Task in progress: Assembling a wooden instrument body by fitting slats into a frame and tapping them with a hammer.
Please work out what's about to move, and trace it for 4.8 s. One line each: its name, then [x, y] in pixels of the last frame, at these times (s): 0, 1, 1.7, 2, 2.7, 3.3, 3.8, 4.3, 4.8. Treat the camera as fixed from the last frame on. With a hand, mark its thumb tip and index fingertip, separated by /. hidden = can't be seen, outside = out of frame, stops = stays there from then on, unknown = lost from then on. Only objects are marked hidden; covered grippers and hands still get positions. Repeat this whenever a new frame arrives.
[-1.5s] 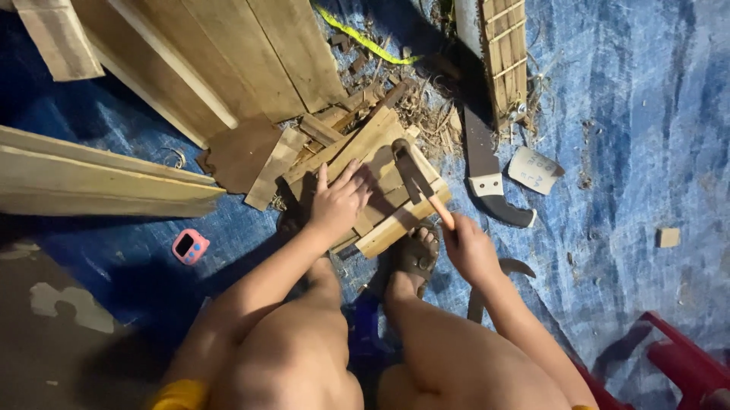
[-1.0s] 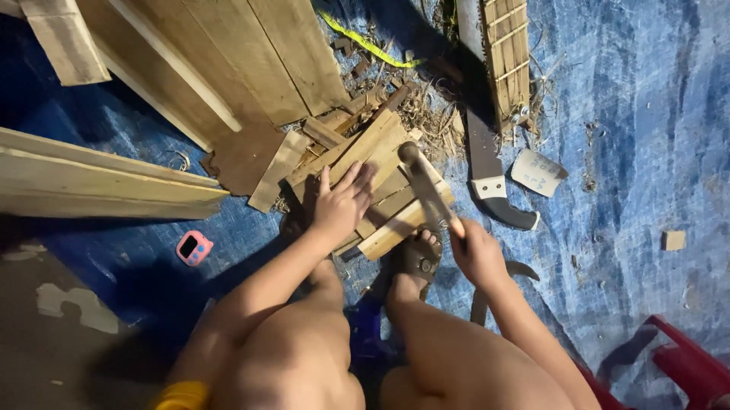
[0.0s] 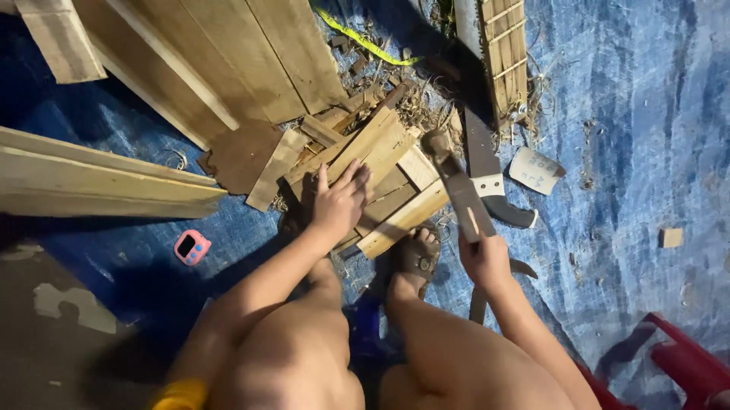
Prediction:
claw hammer with wooden handle: [460, 188] [420, 202] [387, 215] [386, 213] [386, 213] [463, 182] [452, 187] [455, 183] [449, 186]
left hand: [368, 192]/[371, 182] [405, 140]/[399, 137] [404, 137]/[404, 136] [408, 136]/[412, 126] [405, 136]/[408, 116] [367, 195]/[375, 157] [369, 193]/[360, 152] [365, 190]/[358, 149] [363, 192]/[358, 149]
right hand: [460, 231]/[467, 229] [444, 243]/[445, 232] [424, 251]/[426, 237] [423, 250]/[426, 238] [422, 249]/[426, 237] [464, 227]/[467, 223] [460, 223]/[468, 223] [461, 220]/[466, 224] [454, 219]/[460, 213]

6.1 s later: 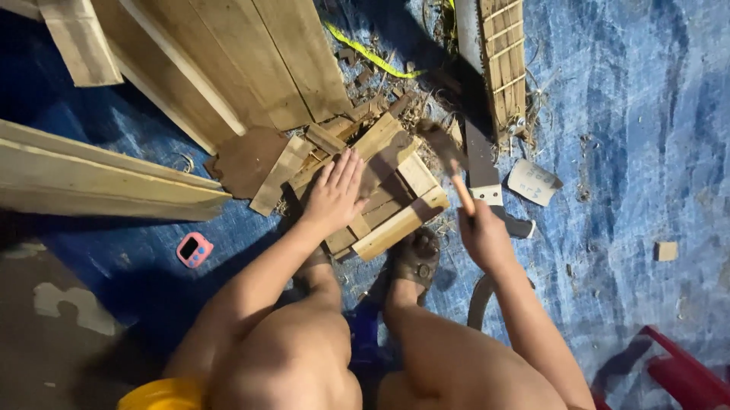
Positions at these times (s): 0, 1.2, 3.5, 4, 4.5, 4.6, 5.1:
claw hammer with wooden handle: [454, 173] [462, 191] hidden [413, 236] [426, 216] [440, 217] [445, 217]
right hand: [463, 216]/[469, 215] [468, 231]/[472, 229] unknown

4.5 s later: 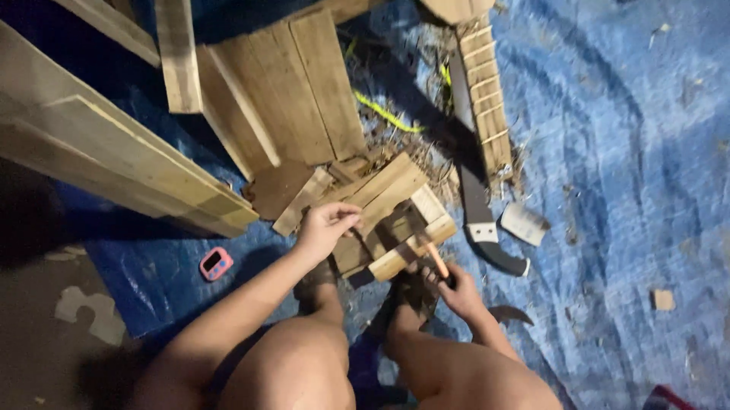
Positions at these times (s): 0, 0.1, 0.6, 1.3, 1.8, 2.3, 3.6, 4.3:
claw hammer with wooden handle: [427, 243] [439, 243] [443, 242] [432, 255] [426, 258] [426, 259] [405, 252] [396, 252]
left hand: [355, 218]/[358, 209] [358, 215]/[362, 207] [362, 214]/[365, 211] [351, 232]/[353, 229] [343, 223]/[345, 222] [355, 219]/[355, 217] stops
right hand: [439, 285]/[439, 274] [444, 286]/[442, 279] [446, 291]/[444, 282] [442, 300]/[436, 291] [441, 300]/[438, 294] [443, 301]/[439, 293] [413, 289]/[417, 287] [408, 290]/[411, 284]

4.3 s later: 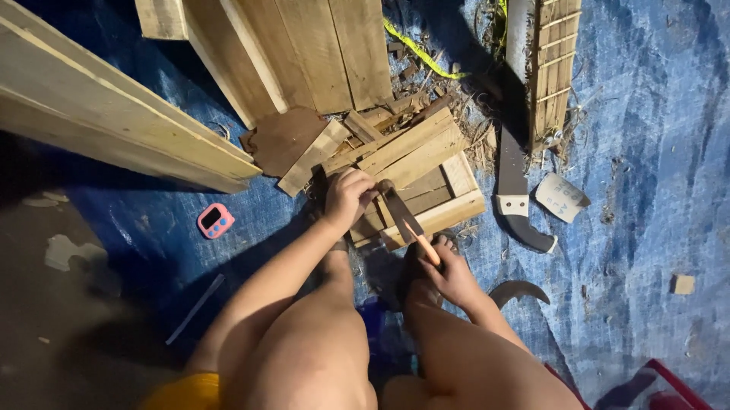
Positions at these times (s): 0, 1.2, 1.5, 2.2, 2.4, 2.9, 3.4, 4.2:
claw hammer with wooden handle: [411, 224] [416, 225] [431, 219] [423, 227] [424, 227] [426, 231] [424, 230] [416, 225]
left hand: [379, 189]/[373, 189] [381, 189]/[378, 188] [380, 182]/[385, 177] [377, 189]/[379, 187] [377, 188]/[380, 188] [376, 188]/[381, 186] [374, 187]/[380, 187] [377, 191]/[375, 159]
right hand: [421, 267]/[424, 260] [426, 268]/[429, 262] [430, 262]/[434, 262] [428, 269]/[432, 269] [430, 269]/[433, 269] [434, 272]/[440, 270] [434, 273]/[437, 269] [430, 264]/[428, 264]

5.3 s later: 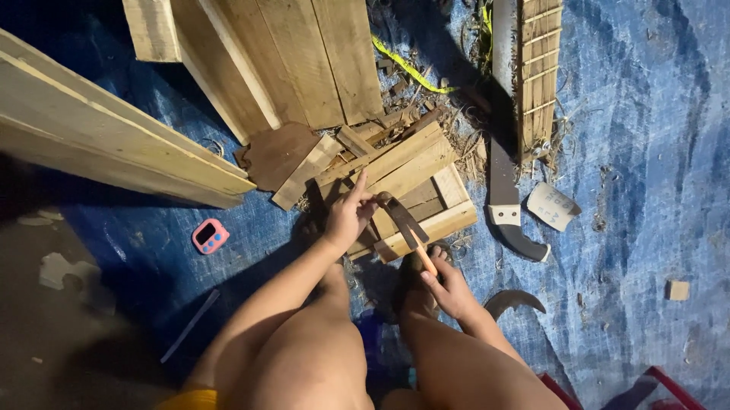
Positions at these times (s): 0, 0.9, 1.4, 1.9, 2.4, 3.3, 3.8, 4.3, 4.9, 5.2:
left hand: [374, 205]/[364, 170] [374, 202]/[362, 169] [378, 202]/[364, 168] [378, 202]/[369, 171] [376, 208]/[368, 169] [384, 209]/[373, 179] stops

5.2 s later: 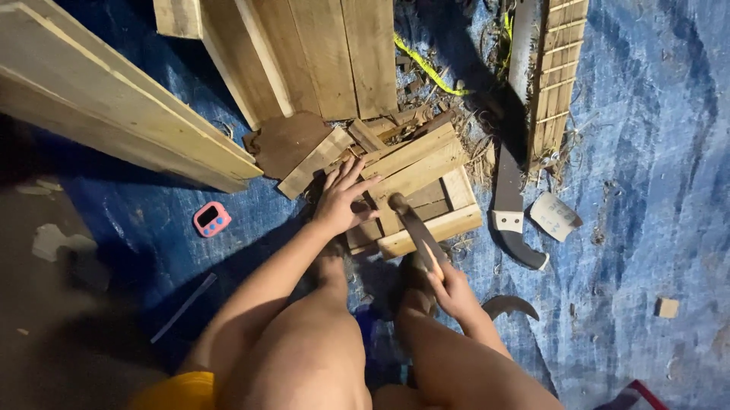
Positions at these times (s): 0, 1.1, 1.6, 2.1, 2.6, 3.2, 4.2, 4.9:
claw hammer with wooden handle: [420, 237] [422, 238] [422, 250] [425, 247] [439, 228] [437, 222] [434, 236] [424, 230]
left hand: [380, 215]/[382, 177] [380, 217]/[371, 168] [380, 215]/[370, 168] [381, 216]/[373, 169] [384, 205]/[391, 197] [392, 204]/[387, 195] [371, 225]/[375, 154] [349, 206]/[374, 156]
right hand: [429, 273]/[432, 262] [436, 275]/[437, 264] [438, 278]/[442, 282] [441, 280]/[445, 287] [444, 266]/[444, 278] [437, 257]/[435, 267] [440, 270]/[441, 283] [435, 271]/[439, 280]

